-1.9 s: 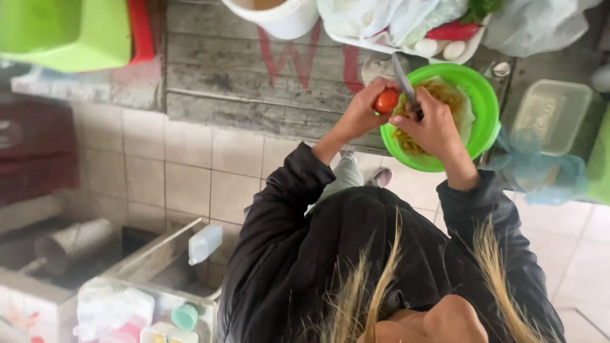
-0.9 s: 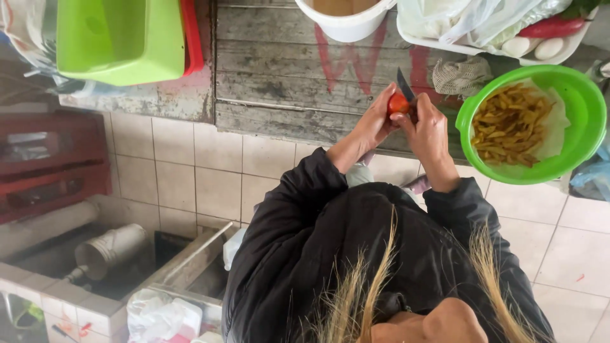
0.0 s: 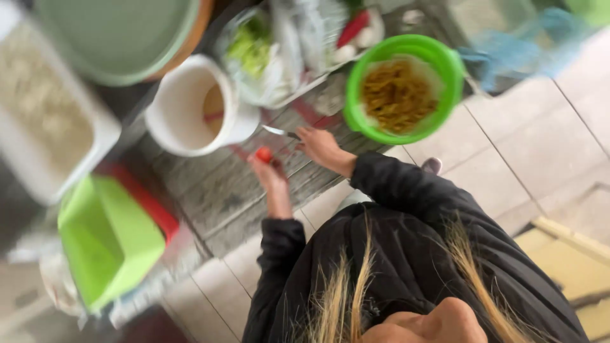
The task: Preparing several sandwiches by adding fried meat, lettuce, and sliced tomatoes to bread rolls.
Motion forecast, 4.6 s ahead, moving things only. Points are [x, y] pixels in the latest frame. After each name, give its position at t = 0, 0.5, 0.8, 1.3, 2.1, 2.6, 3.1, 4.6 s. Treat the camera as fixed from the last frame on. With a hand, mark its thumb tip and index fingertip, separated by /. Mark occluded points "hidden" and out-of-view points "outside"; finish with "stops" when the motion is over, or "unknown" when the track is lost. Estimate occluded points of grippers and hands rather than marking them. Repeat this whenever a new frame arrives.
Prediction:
red tomato: [264, 154] [504, 149] outside outside outside outside outside outside
black-handled knife: [284, 132] [544, 141] outside outside outside outside outside hidden
left hand: [251, 155]/[262, 152] [512, 151]/[502, 134] outside outside outside outside outside outside
right hand: [295, 148]/[300, 138] [534, 159]/[538, 154] outside outside outside outside outside outside

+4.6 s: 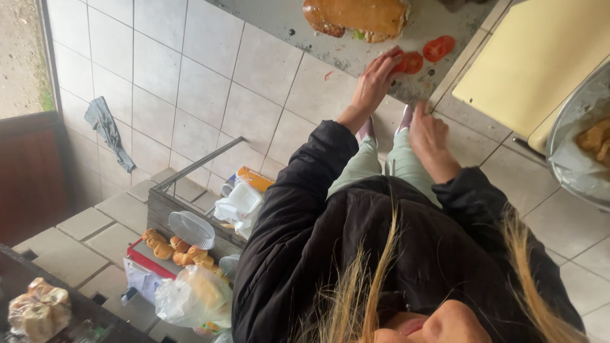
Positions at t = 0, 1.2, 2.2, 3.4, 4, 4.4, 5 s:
red tomato: [394, 63] [395, 60] [396, 61] [387, 50] [382, 54] stops
black-handled knife: hidden [410, 86] [411, 85] hidden [450, 17] stops
tomato slice: [445, 45] [445, 45] [445, 45] [445, 45] [459, 18] [459, 6] outside
tomato slice: [434, 50] [434, 50] [434, 50] [434, 50] [443, 36] [443, 26] outside
tomato slice: [411, 63] [411, 63] [411, 63] [411, 63] [430, 49] [429, 47] outside
left hand: [397, 74]/[400, 56] [395, 73]/[399, 59] [396, 74]/[400, 59] [396, 70]/[407, 46] [412, 55]/[423, 38] [420, 57]/[424, 42] outside
right hand: [413, 114]/[423, 106] [408, 113]/[420, 108] [407, 112]/[420, 106] [450, 72]/[463, 65] [440, 52]/[449, 29] [429, 56]/[432, 41] outside

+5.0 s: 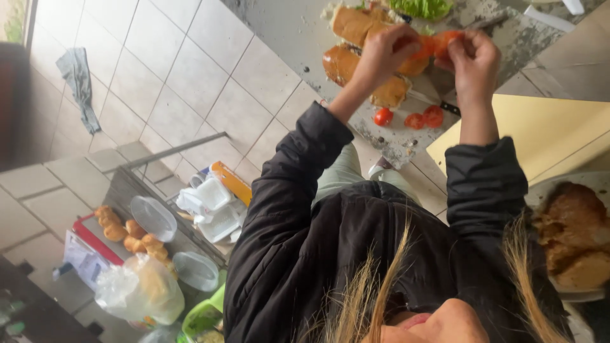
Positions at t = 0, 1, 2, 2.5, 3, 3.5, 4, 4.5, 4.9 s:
tomato slice: [454, 41] outside hidden hidden hidden [434, 2] stops
tomato slice: [441, 46] outside hidden hidden outside stops
tomato slice: [422, 47] outside hidden hidden outside stops
tomato slice: [415, 121] hidden hidden [424, 125] outside outside outside outside outside
tomato slice: [434, 116] hidden [443, 115] [458, 126] outside outside outside outside outside
left hand: [417, 44]/[415, 36] outside [414, 129]/[422, 120] [427, 130]/[428, 122] outside outside outside outside outside
right hand: [451, 38]/[451, 35] outside [434, 117]/[450, 116] [451, 116]/[450, 116] outside outside outside outside outside

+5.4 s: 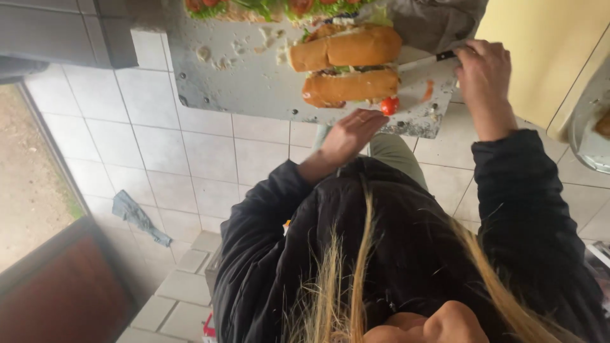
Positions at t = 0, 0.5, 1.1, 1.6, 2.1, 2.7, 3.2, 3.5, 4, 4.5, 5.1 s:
red tomato: [389, 106] [405, 106] [412, 104] [410, 114] [409, 109] [415, 106] [419, 102] [420, 103] [422, 106] [422, 93] [418, 83]
black-handled knife: [438, 57] [446, 103] [449, 117] [445, 127] [434, 133] [431, 127] [433, 109] [431, 115] [426, 121] [432, 133] [452, 124]
left hand: [372, 124]/[381, 110] [408, 115]/[411, 97] [419, 115]/[419, 98] [417, 121]/[413, 108] [413, 121]/[411, 108] [415, 115]/[416, 101] [413, 114]/[419, 98] [414, 117]/[417, 101] [422, 115]/[419, 103] [416, 110]/[422, 95] [413, 121]/[419, 105]
right hand: [457, 67]/[458, 56] [459, 117]/[461, 119] [468, 132]/[473, 126] [461, 142]/[467, 135] [439, 151]/[446, 138] [433, 141]/[434, 139] [438, 125]/[435, 136] [437, 127]/[435, 140] [427, 133]/[426, 142] [441, 148]/[444, 144] [468, 136]/[478, 140]

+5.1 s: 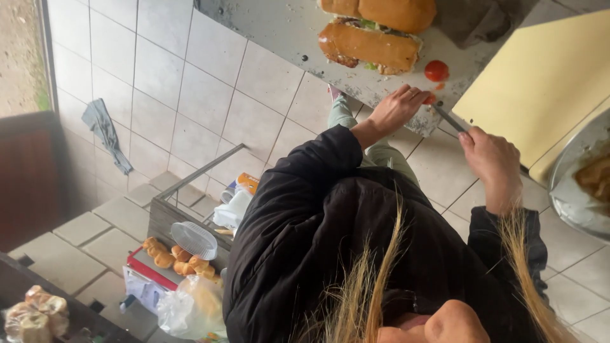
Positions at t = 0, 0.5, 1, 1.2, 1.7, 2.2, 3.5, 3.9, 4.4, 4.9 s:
black-handled knife: [452, 121] [455, 48] [451, 51] [461, 60] [452, 100] [460, 90] [469, 116] [473, 111] [490, 47] outside
tomato slice: [429, 98] outside hidden hidden hidden hidden hidden hidden hidden hidden
tomato slice: hidden hidden hidden hidden hidden hidden [464, 81] [457, 83] [453, 51] outside
left hand: [416, 104]/[429, 88] outside unknown
right hand: [462, 134]/[469, 144] [456, 70]/[464, 62] [450, 71]/[460, 61] [463, 79]/[472, 69] [453, 117]/[452, 123] [460, 107]/[454, 114] [480, 132]/[482, 137] [488, 127]/[495, 132] [460, 68]/[461, 68] outside

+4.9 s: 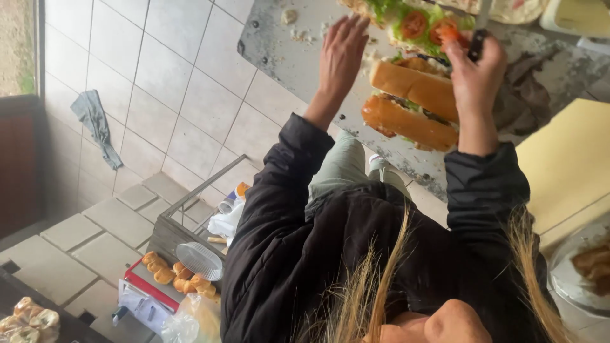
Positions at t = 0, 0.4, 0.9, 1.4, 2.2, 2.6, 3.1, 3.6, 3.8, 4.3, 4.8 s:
red tomato: [467, 142] [467, 142] [467, 142] [465, 144] [467, 151] [474, 155] [471, 144] stops
black-handled knife: [480, 27] outside [450, 55] [483, 174] [497, 173] [483, 184] [500, 191] [499, 189] [501, 188] [490, 168] [480, 171]
tomato slice: [452, 36] [390, 2] outside stops
tomato slice: hidden hidden hidden hidden hidden hidden [484, 163] [479, 159] [479, 160] [502, 71] hidden
left hand: [370, 37]/[371, 17] outside [401, 17]/outside [465, 171]/[489, 155] [471, 161]/[480, 158] [469, 165]/[488, 157] [473, 170]/[491, 158] [472, 164]/[482, 153] [481, 162]/[480, 153] [495, 73]/[502, 69] [486, 61]/[488, 56]
right hand: [456, 39]/[461, 41] outside [444, 84]/[446, 89] [482, 192]/[480, 194] [497, 187]/[499, 189] [484, 193]/[486, 194] [507, 207]/[506, 211] [509, 203]/[510, 205] [511, 206]/[513, 208] [489, 184]/[489, 187] [475, 172]/[480, 178]

